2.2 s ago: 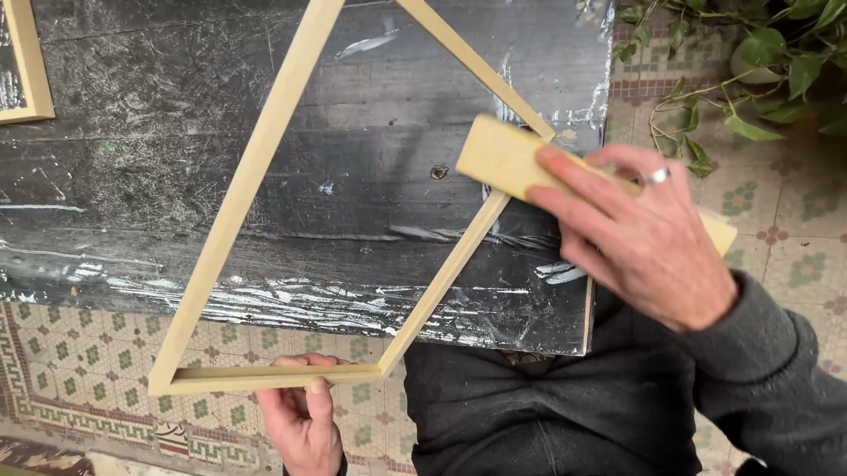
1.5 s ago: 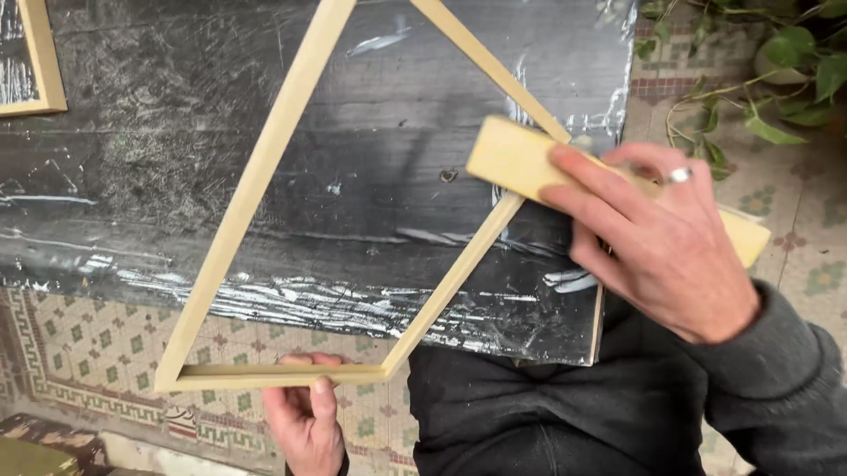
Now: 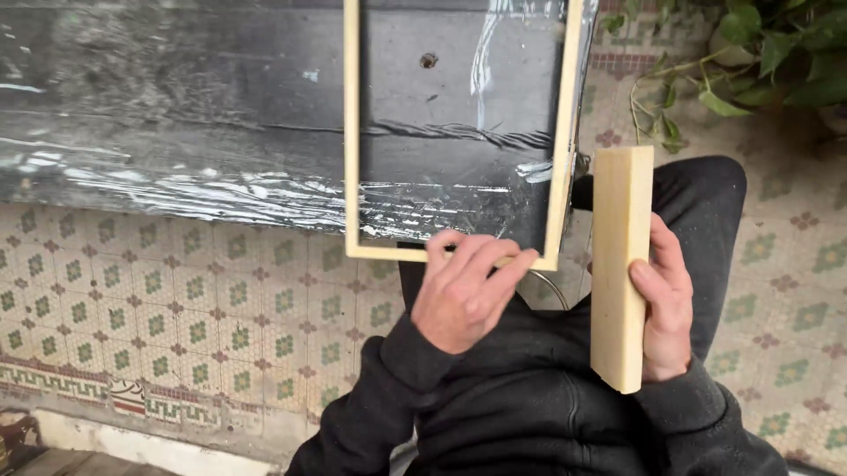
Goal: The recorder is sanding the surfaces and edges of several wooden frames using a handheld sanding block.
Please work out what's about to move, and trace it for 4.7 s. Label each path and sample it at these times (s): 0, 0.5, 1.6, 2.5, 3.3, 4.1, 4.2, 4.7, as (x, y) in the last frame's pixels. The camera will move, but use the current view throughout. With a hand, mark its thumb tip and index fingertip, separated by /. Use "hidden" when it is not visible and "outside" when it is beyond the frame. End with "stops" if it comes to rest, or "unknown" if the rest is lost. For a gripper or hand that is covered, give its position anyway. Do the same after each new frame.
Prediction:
large rectangular wooden frame: (458, 112) (467, 122) (469, 130) (463, 139) (469, 133) (454, 123) (457, 123) (457, 114)
long wooden sanding block: (621, 267) (576, 272) (574, 244) (569, 252) (573, 248) (566, 146) (562, 235) (556, 285)
left hand: (509, 275)/(527, 249) (513, 281)/(534, 257) (542, 272)/(554, 190) (534, 273)/(543, 238) (531, 271)/(543, 246) (520, 264)/(535, 180) (527, 264)/(541, 176) (525, 263)/(541, 174)
right hand: (634, 263)/(629, 211) (577, 274)/(592, 219) (567, 253)/(595, 194) (565, 261)/(594, 207) (572, 257)/(593, 203) (576, 107)/(575, 64) (558, 248)/(584, 191) (556, 294)/(577, 236)

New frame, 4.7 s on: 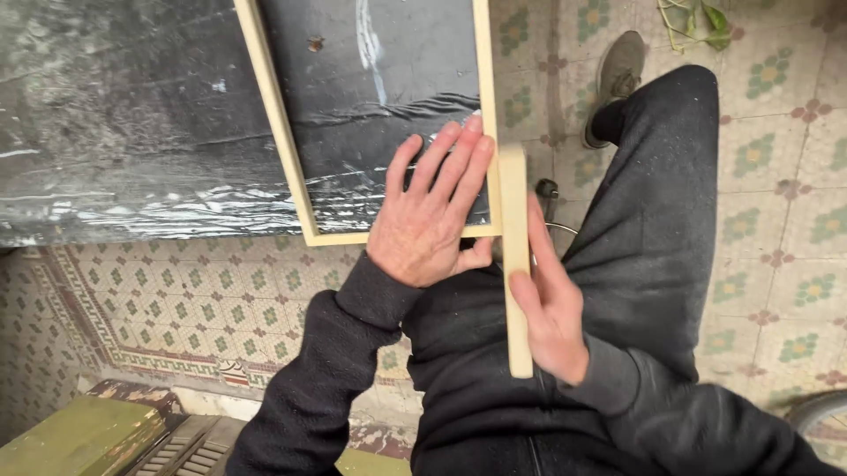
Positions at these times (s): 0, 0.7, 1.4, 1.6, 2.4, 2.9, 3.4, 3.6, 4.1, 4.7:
large rectangular wooden frame: (380, 93) (385, 117) (383, 108) (388, 107) (386, 82) (391, 85) (390, 90) (390, 100) (388, 98) (382, 101)
long wooden sanding block: (516, 262) (507, 83) (512, 122) (515, 203) outside outside (518, 141) outside outside (504, 69)
left hand: (494, 238)/(483, 141) (495, 247)/(481, 137) (498, 248)/(482, 130) (496, 252)/(478, 126) (493, 258)/(486, 122) (487, 260)/(481, 122) (488, 247)/(490, 130) (484, 249)/(491, 138) (496, 243)/(484, 138) (482, 252)/(472, 143)
right hand: (517, 272)/(534, 204) (507, 52)/(506, 38) (507, 126)/(526, 55) (506, 217)/(534, 145) outside (508, 1)/outside (516, 146)/(537, 65) outside outside (499, 83)/outside

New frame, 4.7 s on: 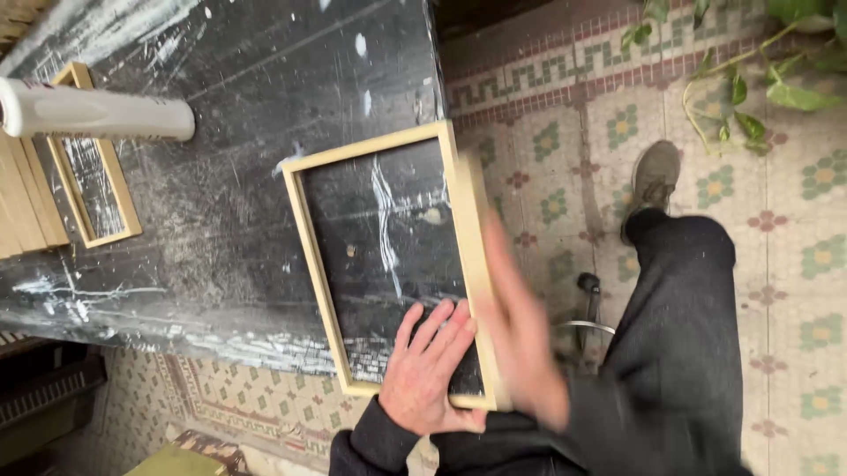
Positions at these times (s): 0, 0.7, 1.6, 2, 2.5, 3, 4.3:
large rectangular wooden frame: (397, 278) (393, 280) (388, 268) stops
long wooden sanding block: (482, 280) (457, 127) (461, 174) (478, 291) (477, 261) (476, 221) (484, 331)
right hand: (479, 288)/(492, 221) (456, 134)/(471, 71) (456, 173)/(467, 106) (475, 298)/(489, 242) (478, 260)/(487, 207) (466, 202)/(466, 179) (485, 344)/(494, 291)

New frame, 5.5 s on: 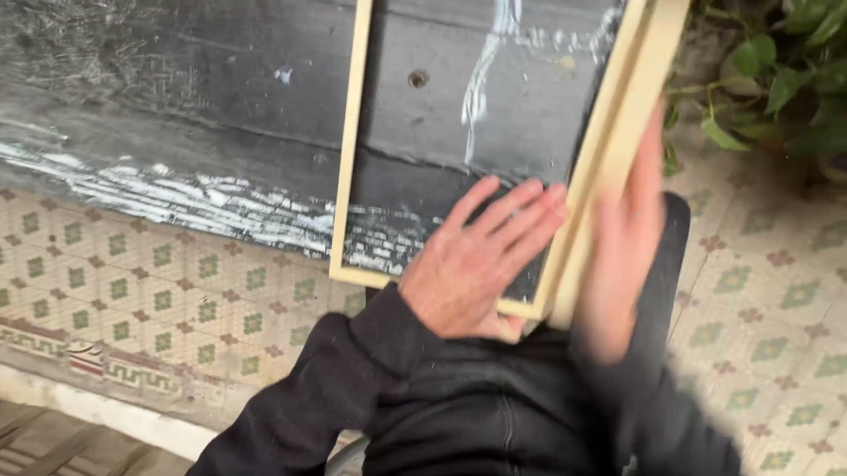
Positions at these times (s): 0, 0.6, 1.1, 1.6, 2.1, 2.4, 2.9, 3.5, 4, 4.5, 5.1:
large rectangular wooden frame: (474, 132) (477, 133) (469, 142) (471, 157) (468, 156) (475, 151) (471, 155) (472, 126) (477, 128) (478, 143) (476, 129)
long wooden sanding block: (615, 159) (585, 262) (604, 147) (621, 142) (619, 103) (583, 230) (609, 162) (624, 67) outside (624, 135) (567, 286)
left hand: (516, 323)/(561, 201) (541, 338)/(559, 201) (521, 332)/(551, 208) (528, 348)/(560, 208) (527, 329)/(561, 202) (541, 328)/(556, 204) (534, 336)/(563, 204) (517, 333)/(554, 208) (522, 316)/(563, 200) (521, 326)/(564, 204) (519, 324)/(555, 203)
right hand: (605, 181)/(649, 115) (568, 275)/(614, 216) (590, 161)/(638, 102) (639, 121)/(683, 57) (670, 47)/(665, 82) (562, 256)/(610, 209) (608, 145)/(647, 101) (615, 59)/outside (644, 45)/outside (613, 154)/(669, 65) (567, 275)/(604, 218)

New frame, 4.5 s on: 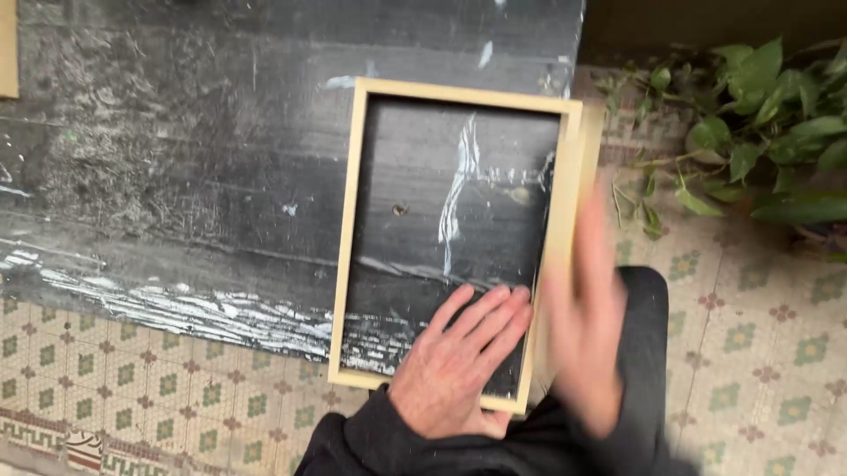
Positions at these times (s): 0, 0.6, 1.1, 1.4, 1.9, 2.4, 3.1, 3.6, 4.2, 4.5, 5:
large rectangular wooden frame: (450, 249) (447, 236) (437, 238) (440, 250) (430, 243) (430, 243) (430, 243) (403, 229) (415, 287) (410, 268) (406, 292)
long wooden sanding block: (564, 245) (540, 372) (540, 366) (604, 83) (633, 305) (682, 326) (648, 355) (656, 353) (609, 414) (591, 383) (578, 368)
left hand: (502, 412)/(525, 300) (500, 410)/(518, 299) (508, 406)/(524, 300) (513, 409)/(530, 304) (514, 401)/(519, 359) (541, 285)/(584, 211) (495, 197)/(514, 141) (435, 104)/(439, 94) (278, 254)/(270, 241) (258, 245)/(250, 234) (482, 414)/(471, 337)
right hand: (558, 259)/(589, 192) (539, 361)/(566, 306) (537, 381)/(560, 324) (642, 49)/(633, 50) (638, 311)/(650, 268) (687, 343)/(697, 293) (650, 370)/(667, 320) (657, 367)/(671, 314) (639, 438)/(613, 353) (609, 403)/(588, 327) (598, 396)/(585, 316)

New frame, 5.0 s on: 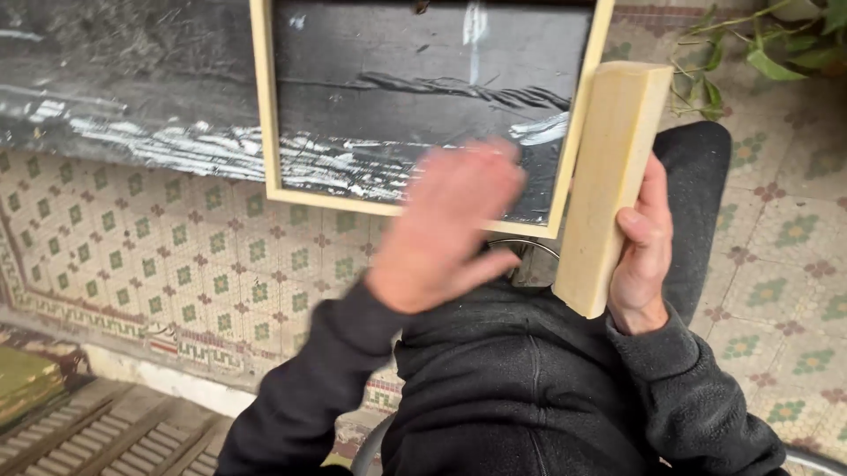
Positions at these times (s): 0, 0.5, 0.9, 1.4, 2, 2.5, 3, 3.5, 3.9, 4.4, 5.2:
long wooden sanding block: (611, 188) (576, 217) (604, 73) (601, 93) (578, 189) (607, 58) (609, 46) (597, 105) (612, 47) (580, 136) outside
left hand: (505, 242)/(494, 149) (538, 237)/(561, 153) (540, 241)/(563, 151) (541, 243)/(559, 148) (542, 240)/(556, 149) (539, 243)/(557, 150) (536, 246)/(557, 150) (536, 240)/(553, 147) (531, 244)/(557, 150) (521, 236)/(549, 148) (510, 236)/(530, 152)
right hand: (632, 208)/(625, 135) (576, 234)/(613, 173) (617, 43)/(643, 5) (587, 120)/(620, 60) (573, 180)/(615, 121) (598, 72)/(639, 3) (616, 21)/outside (588, 122)/(627, 58) (615, 31)/outside (576, 148)/(601, 87) (590, 22)/outside

